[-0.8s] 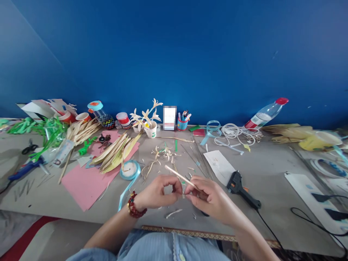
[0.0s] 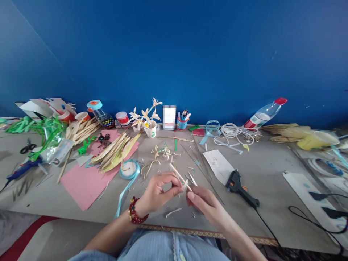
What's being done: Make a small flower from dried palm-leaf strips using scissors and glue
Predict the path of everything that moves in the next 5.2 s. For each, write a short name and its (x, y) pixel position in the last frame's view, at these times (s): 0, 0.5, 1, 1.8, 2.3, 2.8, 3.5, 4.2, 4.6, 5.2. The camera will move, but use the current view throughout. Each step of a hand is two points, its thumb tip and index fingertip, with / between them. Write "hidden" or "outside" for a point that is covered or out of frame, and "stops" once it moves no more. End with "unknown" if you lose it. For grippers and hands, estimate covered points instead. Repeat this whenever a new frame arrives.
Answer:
wooden stick: (188, 187) (183, 195) (208, 203) (182, 195) (181, 191) (209, 185) (194, 183) (189, 181) (184, 191) (207, 187)
curled palm-leaf petal: (185, 186) (185, 192) (178, 188) (184, 196) (184, 191) (179, 193) (182, 188) (182, 186) (185, 189) (180, 191)
left hand: (183, 188)/(181, 192) (183, 196)/(182, 201) (177, 192)/(172, 197) (180, 199)/(177, 203) (181, 195)/(177, 199) (178, 197)/(172, 201) (178, 190)/(179, 190) (180, 190)/(180, 194) (184, 194)/(183, 195) (179, 195)/(176, 200)
right hand: (189, 189)/(191, 205) (184, 195)/(200, 215) (201, 195)/(215, 225) (187, 196)/(197, 215) (182, 194)/(187, 211) (203, 182)/(207, 205) (184, 192)/(189, 194) (192, 183)/(186, 190) (186, 193)/(188, 207) (204, 186)/(208, 208)

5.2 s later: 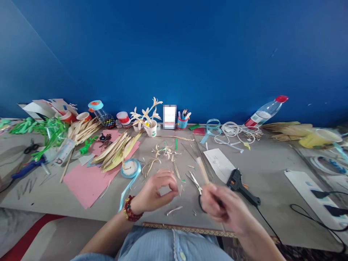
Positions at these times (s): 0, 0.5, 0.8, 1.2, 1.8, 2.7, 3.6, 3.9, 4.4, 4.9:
wooden stick: (208, 184) (184, 190) (214, 190) (193, 184) (188, 191) hidden (186, 143) (190, 157) (205, 176) (207, 184)
curled palm-leaf petal: (181, 188) (186, 188) (180, 188) (181, 184) (182, 198) hidden hidden hidden hidden hidden
left hand: (180, 192)/(177, 197) (185, 192)/(183, 194) (178, 191)/(175, 195) (179, 186)/(177, 190) (178, 204)/(179, 205) (169, 178)/(170, 182) (169, 179)/(171, 183) (167, 176)/(170, 179) stops
right hand: (204, 183)/(209, 205) (186, 193)/(192, 210) (208, 182)/(214, 207) (185, 185)/(182, 183) (184, 206)/(188, 204) unknown

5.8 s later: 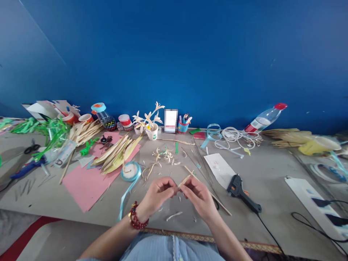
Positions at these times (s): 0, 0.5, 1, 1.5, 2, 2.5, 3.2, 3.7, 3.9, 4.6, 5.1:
black-handled scissors: (215, 204) (215, 204) (202, 196) (205, 201) (199, 206) (193, 205) (195, 204) (201, 208) (210, 204) (207, 188) (202, 183)
narrow palm-leaf strip: (184, 182) (181, 180) (177, 178) (178, 178) (180, 178) (185, 180) (188, 181) (190, 188) (191, 188) (191, 197) (190, 189)
left hand: (177, 188)/(175, 194) (177, 189)/(176, 190) (175, 185)/(174, 186) (176, 185)/(175, 186) (180, 185)/(176, 187) (184, 188)/(182, 190) (187, 188)/(184, 189) (189, 188)/(185, 189) (190, 189)/(186, 191) (189, 199)/(191, 198) (188, 191)/(187, 194)
right hand: (181, 186)/(182, 191) (182, 184)/(182, 191) (209, 201)/(210, 200) (211, 207)/(213, 208) (204, 214)/(201, 214) (197, 213)/(193, 213) (197, 212)/(195, 212) (202, 216)/(201, 217) (207, 211)/(206, 211) (191, 199)/(199, 190) (188, 191)/(200, 187)

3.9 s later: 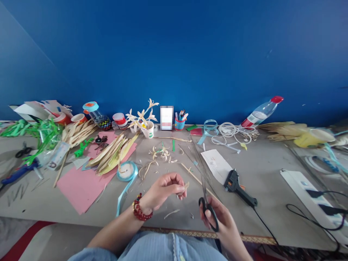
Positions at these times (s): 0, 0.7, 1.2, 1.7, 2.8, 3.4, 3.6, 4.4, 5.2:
black-handled scissors: (206, 201) (201, 186) (196, 181) (186, 198) (185, 196) (188, 199) (191, 193) (194, 181) (182, 197)
narrow palm-leaf strip: (186, 186) (186, 195) (185, 187) (178, 180) (179, 180) (180, 184) (180, 186) (181, 186) (173, 180)
left hand: (185, 187)/(182, 189) (185, 197)/(187, 196) (184, 190)/(182, 192) (177, 183)/(175, 189) (179, 182)/(175, 188) (180, 184)/(177, 190) (181, 186)/(177, 191) (180, 186)/(178, 189) (174, 180)/(173, 184)
right hand: (203, 207)/(202, 207) (186, 197)/(195, 188) (183, 189)/(195, 184) (187, 207)/(190, 209) (184, 205)/(189, 207) (188, 207)/(193, 211) (189, 200)/(193, 199) (182, 190)/(192, 185) (181, 208)/(187, 208)

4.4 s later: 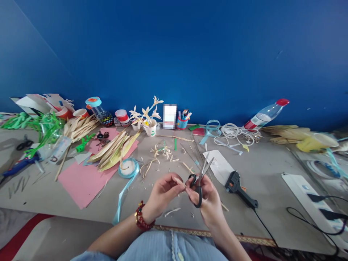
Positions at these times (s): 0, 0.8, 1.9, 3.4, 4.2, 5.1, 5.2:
black-handled scissors: (198, 181) (185, 196) (186, 196) (188, 197) (198, 188) (203, 178) (203, 179)
narrow palm-leaf strip: (183, 185) (176, 179) (178, 178) (179, 185) (181, 190) (187, 185) (186, 184)
left hand: (183, 186)/(181, 188) (176, 179)/(176, 183) (177, 178)/(176, 182) (177, 186)/(178, 188) (179, 190)/(179, 193) (186, 187)/(183, 191) (184, 184)/(182, 191)
right hand: (184, 190)/(194, 185) (184, 207)/(189, 207) (184, 205)/(190, 207) (188, 209)/(194, 207) (190, 197)/(196, 194) (189, 183)/(194, 181) (188, 184)/(193, 181)

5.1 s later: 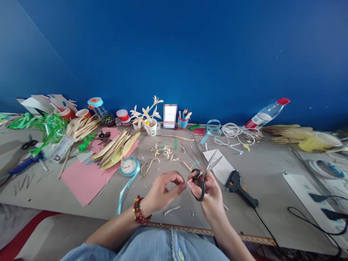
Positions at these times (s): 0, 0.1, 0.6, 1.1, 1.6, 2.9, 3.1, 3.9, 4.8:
black-handled scissors: (203, 176) (203, 177) (192, 183) (190, 194) (189, 194) (190, 195) (190, 195) (190, 198) (189, 205)
narrow palm-leaf strip: (186, 183) (186, 182) (180, 177) (180, 176) (180, 178) (179, 178) (179, 178) (180, 180) (182, 186)
left hand: (186, 185)/(182, 189) (184, 182)/(182, 189) (178, 176)/(174, 181) (176, 175)/(174, 180) (178, 178)/(175, 181) (180, 177)/(175, 179) (179, 177)/(175, 180) (178, 176)/(176, 182) (181, 190)/(183, 192)
right hand: (188, 181)/(194, 179) (187, 182)/(193, 179) (186, 189)/(189, 188) (189, 203)/(191, 203) (188, 205)/(192, 204) (187, 207)/(196, 204) (186, 207)/(197, 204) (196, 205)/(198, 199) (186, 187)/(189, 189)

